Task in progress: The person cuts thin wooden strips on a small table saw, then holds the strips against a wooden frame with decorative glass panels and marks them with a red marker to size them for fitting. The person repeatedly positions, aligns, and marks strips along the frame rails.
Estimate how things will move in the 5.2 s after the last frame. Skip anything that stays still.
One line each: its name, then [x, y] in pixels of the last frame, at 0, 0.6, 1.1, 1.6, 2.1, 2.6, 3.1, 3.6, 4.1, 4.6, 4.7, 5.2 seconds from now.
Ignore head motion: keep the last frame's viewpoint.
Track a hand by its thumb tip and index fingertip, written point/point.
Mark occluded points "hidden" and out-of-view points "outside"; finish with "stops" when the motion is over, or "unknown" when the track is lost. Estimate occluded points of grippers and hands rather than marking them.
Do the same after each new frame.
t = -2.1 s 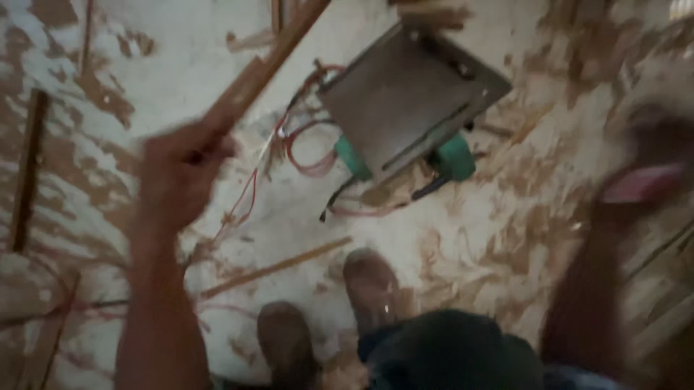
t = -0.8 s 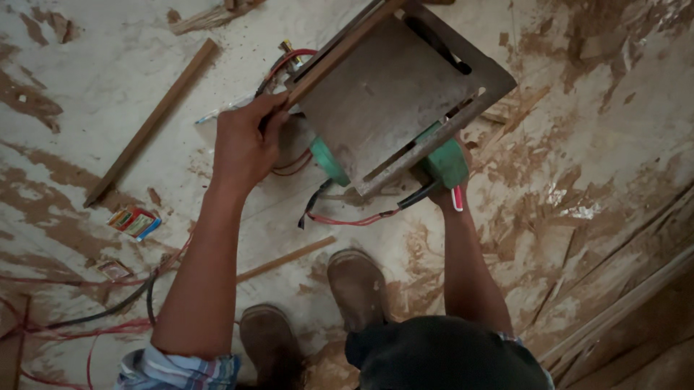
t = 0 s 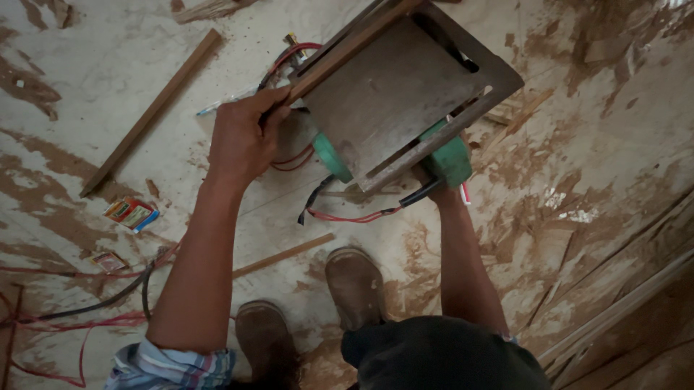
red marker pen: [465, 193] [466, 190] [466, 189] [457, 195] [258, 282] outside hidden outside outside outside outside outside
short wooden strip: [347, 49] [333, 49] [327, 52] [336, 73] outside hidden hidden outside outside outside outside outside
short wooden strip: [282, 256] [282, 256] [282, 256] [282, 256] [245, 264] [277, 336] outside outside outside outside outside outside
left hand: [284, 108]/[286, 87] [277, 105]/[279, 84] [275, 104]/[275, 83] [257, 112]/[262, 98] outside outside unknown
right hand: [402, 156]/[420, 131] [403, 155]/[417, 140] [404, 153]/[419, 138] [418, 150]/[429, 139] [263, 293]/[242, 280] outside unknown

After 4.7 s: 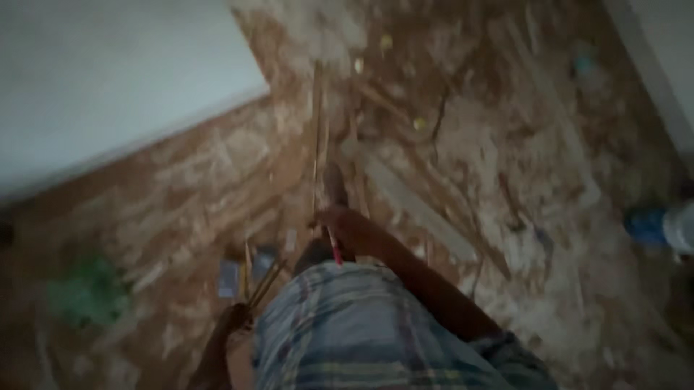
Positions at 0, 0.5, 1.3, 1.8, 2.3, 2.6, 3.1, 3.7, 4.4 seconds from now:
red marker pen: [334, 244] outside outside outside outside outside outside outside outside
short wooden strip: [264, 285] outside outside outside outside outside outside outside outside
short wooden strip: [270, 287] outside outside outside outside outside outside outside outside
left hand: [248, 303]/[252, 300] outside outside outside outside outside outside outside outside
right hand: [327, 234]/[321, 228] outside outside outside outside outside outside outside outside

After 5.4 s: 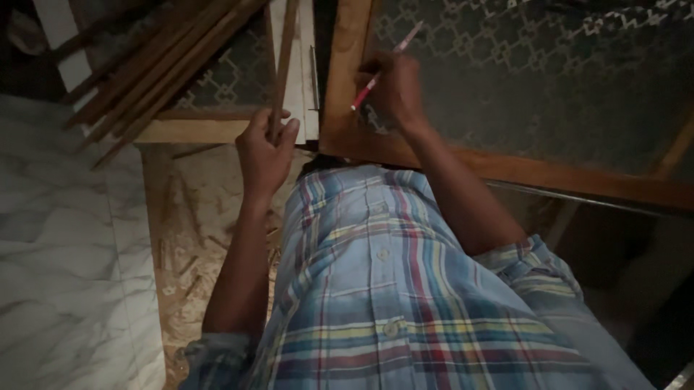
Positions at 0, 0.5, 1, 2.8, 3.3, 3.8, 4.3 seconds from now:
red marker pen: [386, 66] [384, 71] [419, 89] [668, 124] [663, 133] [659, 142] [680, 135]
short wooden strip: [284, 63] [290, 45] [313, 43] hidden hidden hidden hidden
left hand: [294, 121]/[284, 118] [296, 105]/[287, 100] [307, 98]/[318, 91] [338, 82]/[336, 51] [323, 80]/[323, 50] [329, 78]/[324, 47] [354, 72]/[349, 38]
right hand: [360, 76]/[364, 69] [354, 81]/[368, 76] [388, 86]/[395, 83] [661, 110]/[669, 115] unknown

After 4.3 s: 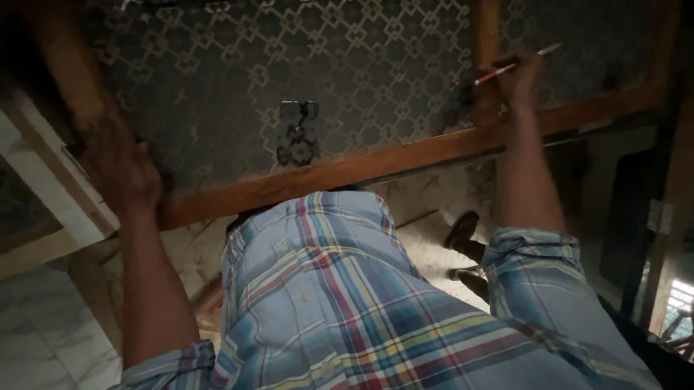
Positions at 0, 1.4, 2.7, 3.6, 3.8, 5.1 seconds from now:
red marker pen: [516, 65] [516, 59] [364, 108] [346, 168] [381, 150] [372, 166]
long thin wooden strip: hidden hidden outside [244, 160] [305, 163] [320, 173]
left hand: [137, 143]/[113, 114] [62, 166]/[35, 156] outside [285, 173]/[291, 160] [326, 169]/[335, 158] [268, 194]/[278, 182]
right hand: [487, 63]/[498, 62] [508, 57]/[515, 55] [338, 110]/[348, 111] [317, 167]/[307, 158] [364, 156]/[354, 152] [357, 176]/[354, 165]

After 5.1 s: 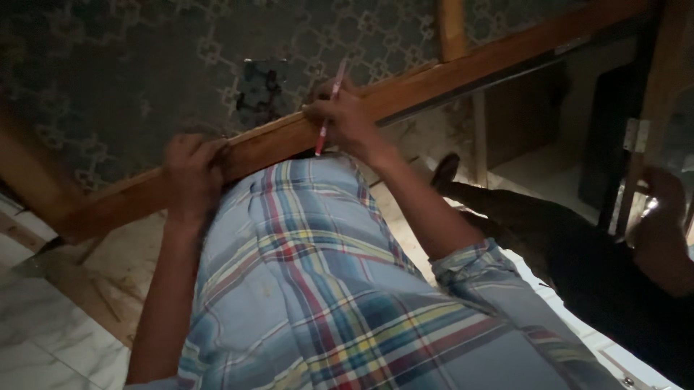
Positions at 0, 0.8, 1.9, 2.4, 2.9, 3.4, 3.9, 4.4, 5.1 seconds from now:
red marker pen: [331, 108] [340, 110] [383, 11] [289, 39] outside outside [512, 95] [569, 6] [424, 71]
long thin wooden strip: [271, 127] [283, 111] [261, 47] [166, 42] outside outside [505, 74] outside hidden
long thin wooden strip: hidden hidden hidden hidden outside outside [54, 78] [249, 104] [346, 101]
long thin wooden strip: hidden hidden outside outside outside outside [47, 102] [231, 117] [251, 30]
left hand: [215, 160]/[223, 144] [239, 136]/[241, 131] outside outside outside outside outside [207, 139]/[203, 116] [226, 64]/[228, 51]
right hand: [316, 124]/[309, 110] [331, 131]/[324, 104] [367, 35]/[340, 28] [273, 34]/[248, 27] outside outside [500, 78]/[509, 66] outside [379, 101]/[369, 81]

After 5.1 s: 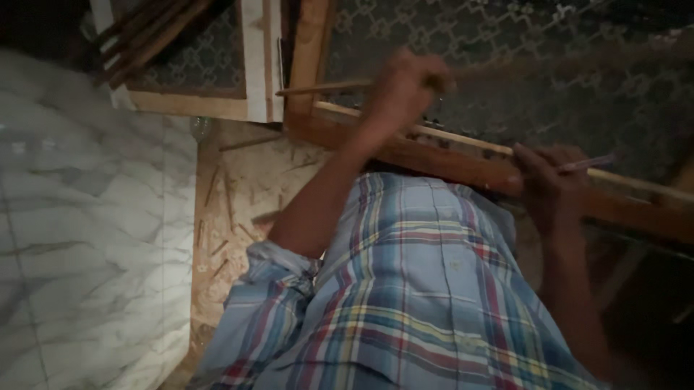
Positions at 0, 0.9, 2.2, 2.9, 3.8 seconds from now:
red marker pen: [564, 169] [506, 163] hidden [567, 171] [521, 153]
long thin wooden strip: [493, 148] [466, 151] hidden outside outside
long thin wooden strip: [466, 74] hidden [447, 111] [485, 137] [449, 130]
left hand: [436, 83]/[443, 77] [294, 66]/[296, 67] [457, 129]/[460, 121] [473, 142]/[483, 133] [413, 130]/[427, 126]
right hand: [512, 169]/[517, 150] [487, 172]/[487, 156] unknown

